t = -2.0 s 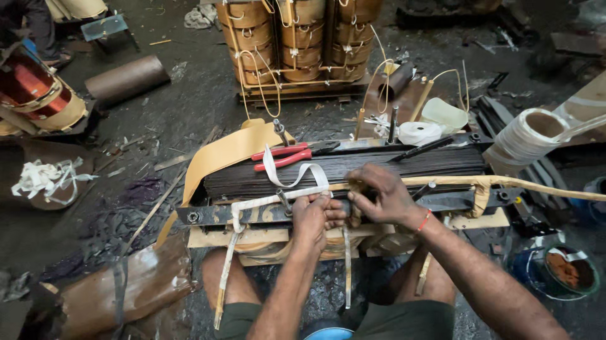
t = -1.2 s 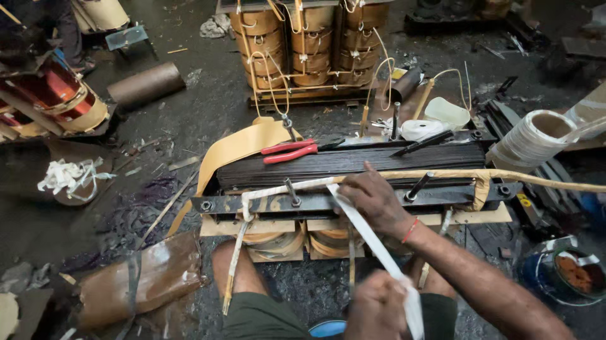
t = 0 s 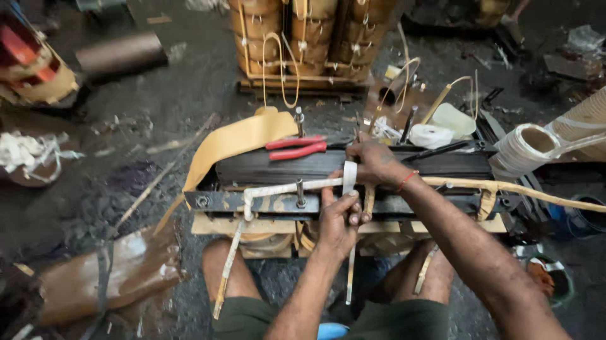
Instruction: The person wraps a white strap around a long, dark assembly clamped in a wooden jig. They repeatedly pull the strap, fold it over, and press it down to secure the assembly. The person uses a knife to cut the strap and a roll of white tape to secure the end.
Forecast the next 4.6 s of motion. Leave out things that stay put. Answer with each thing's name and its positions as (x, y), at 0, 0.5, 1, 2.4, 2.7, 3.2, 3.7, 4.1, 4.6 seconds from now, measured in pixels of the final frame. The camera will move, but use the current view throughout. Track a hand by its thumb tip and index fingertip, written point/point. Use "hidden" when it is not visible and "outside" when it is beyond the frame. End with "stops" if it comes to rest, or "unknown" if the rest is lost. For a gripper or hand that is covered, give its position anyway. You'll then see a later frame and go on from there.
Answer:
white cloth strap: (349, 176) (350, 174) (349, 190) (352, 168) (356, 200) (341, 205) (354, 201) (351, 211) (358, 211)
left hand: (353, 196)/(342, 174) (349, 194)/(334, 171) (334, 192)/(349, 164) (348, 184)/(355, 165) (347, 185)/(362, 164) (349, 186)/(357, 166) (349, 189)/(358, 171) (344, 190)/(344, 178) (357, 190)/(355, 181)
right hand: (340, 177)/(355, 164) (339, 173)/(350, 163) (337, 163)/(350, 159) (357, 210)/(372, 187) (363, 221)/(369, 192) (347, 236)/(349, 226) (352, 216)/(351, 211) (361, 226)/(356, 235) (366, 227)/(362, 237)

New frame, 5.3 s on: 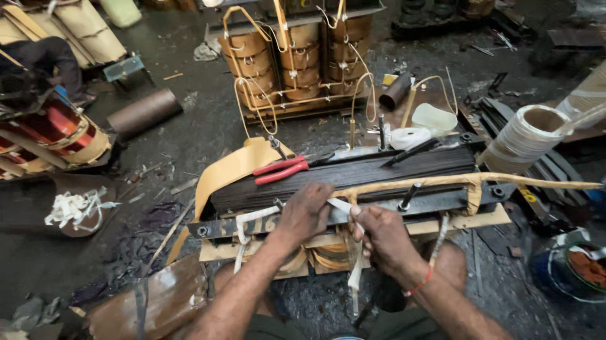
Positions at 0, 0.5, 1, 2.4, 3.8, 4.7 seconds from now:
white cloth strap: (345, 208) (337, 155) (324, 161) (341, 181) (376, 203) hidden
left hand: (322, 205)/(329, 193) (334, 187)/(324, 172) (327, 193)/(334, 190) (329, 192)/(331, 177) (334, 194)/(335, 190) (334, 203)/(340, 186)
right hand: (355, 210)/(353, 222) (350, 127)/(345, 127) (319, 171)/(329, 160) (340, 218)/(349, 195) (377, 188)/(361, 195) (308, 166)/(303, 156)

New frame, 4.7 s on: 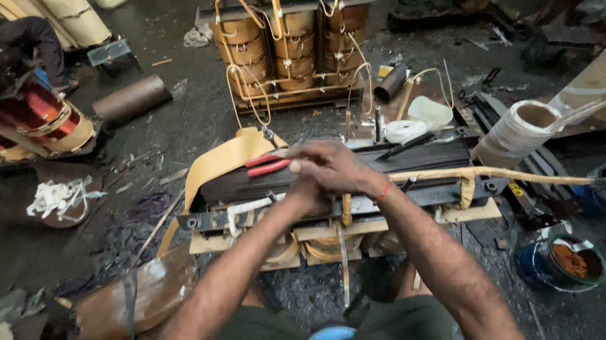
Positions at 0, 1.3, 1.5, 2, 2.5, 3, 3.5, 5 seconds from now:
white cloth strap: hidden (335, 197) (345, 198) (341, 208) (351, 220) (357, 212) (354, 166) (340, 195)
left hand: (328, 198)/(334, 181) (337, 189)/(336, 197) (337, 192)/(336, 199) (332, 200)/(344, 186) (334, 200)/(345, 178) (333, 194)/(343, 181) (336, 179)/(334, 181) (342, 184)/(349, 171)
right hand: (303, 159)/(298, 150) (338, 203)/(342, 196) (347, 200)/(351, 197) (355, 223)/(370, 204) (355, 244)/(348, 220) (377, 243)/(390, 250) (359, 169)/(352, 157) (337, 206)/(353, 190)

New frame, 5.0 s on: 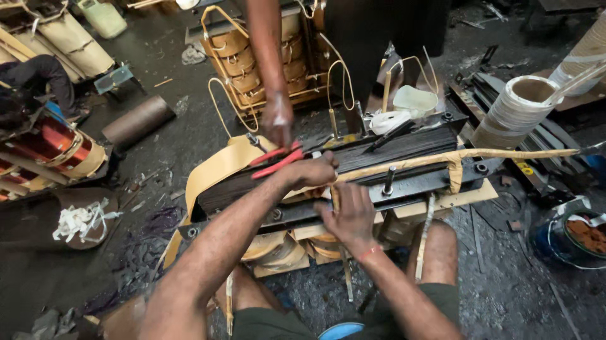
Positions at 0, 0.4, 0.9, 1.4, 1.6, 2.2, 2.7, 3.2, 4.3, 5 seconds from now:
white cloth strap: (328, 193) (334, 199) (345, 198) (344, 175) (342, 172) (359, 176) (339, 173) (344, 163) (343, 196) (334, 173)
left hand: (330, 183)/(338, 168) (329, 183)/(337, 169) (322, 197)/(343, 171) (332, 182)/(335, 178) (334, 175)/(335, 176) (331, 177)/(333, 176) (337, 175)/(330, 176) (340, 176)/(331, 177) (333, 207)/(348, 169) (339, 172)/(334, 172)
right hand: (323, 204)/(337, 187) (360, 196)/(362, 187) (359, 200)/(353, 187) (354, 171)/(363, 167) (350, 164)/(363, 163) (384, 124)/(392, 108) (352, 185)/(360, 156) (363, 206)/(361, 187) (350, 197)/(358, 210) (350, 179)/(342, 176)

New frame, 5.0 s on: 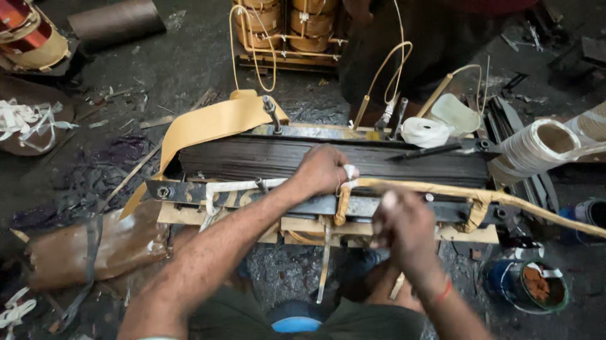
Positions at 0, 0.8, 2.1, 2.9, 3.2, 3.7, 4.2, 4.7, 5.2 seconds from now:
white cloth strap: (350, 174) (344, 181) (345, 192) (351, 188) (344, 185) (345, 193) (343, 193) (340, 194) (345, 200)
left hand: (358, 175)/(349, 172) (334, 166)/(332, 162) (345, 197)/(347, 192) (349, 202)/(346, 204) (342, 195)/(342, 210) (339, 200)/(340, 207) (342, 199)/(340, 211) (335, 205)/(323, 195) (329, 211)/(326, 192)
right hand: (384, 201)/(371, 191) (356, 208)/(354, 173) (350, 211)/(344, 193) (412, 131)/(408, 105) (478, 116)/(474, 99) (452, 131)/(466, 116) (447, 136)/(472, 100) (498, 147)/(531, 135) (344, 252)/(350, 195)

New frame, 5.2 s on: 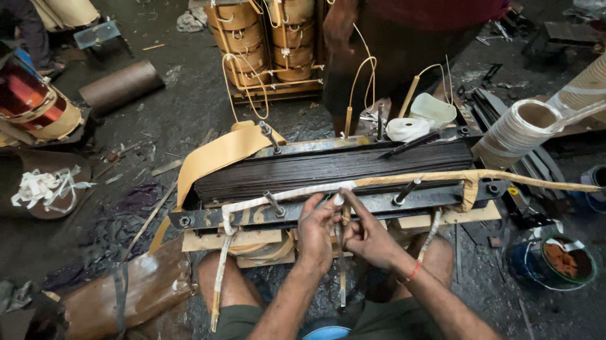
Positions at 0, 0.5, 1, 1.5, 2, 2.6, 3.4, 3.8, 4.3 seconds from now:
white cloth strap: (339, 196) (338, 197) (342, 196) (341, 193) (340, 192) (343, 187) stops
left hand: (326, 208)/(322, 193) (311, 202)/(316, 193) (311, 202)/(318, 191) (310, 198)/(329, 189) (312, 199)/(322, 192) (328, 197)/(323, 192) (346, 189)/(343, 143) (346, 175)/(344, 155) (330, 167)/(328, 147)
right hand: (347, 243)/(342, 190) (353, 238)/(346, 191) (353, 230)/(350, 186) (348, 237)/(347, 192) (347, 225)/(350, 196) (349, 201)/(347, 188) (357, 179)/(361, 171) (367, 202)/(379, 175) (353, 194)/(359, 164)

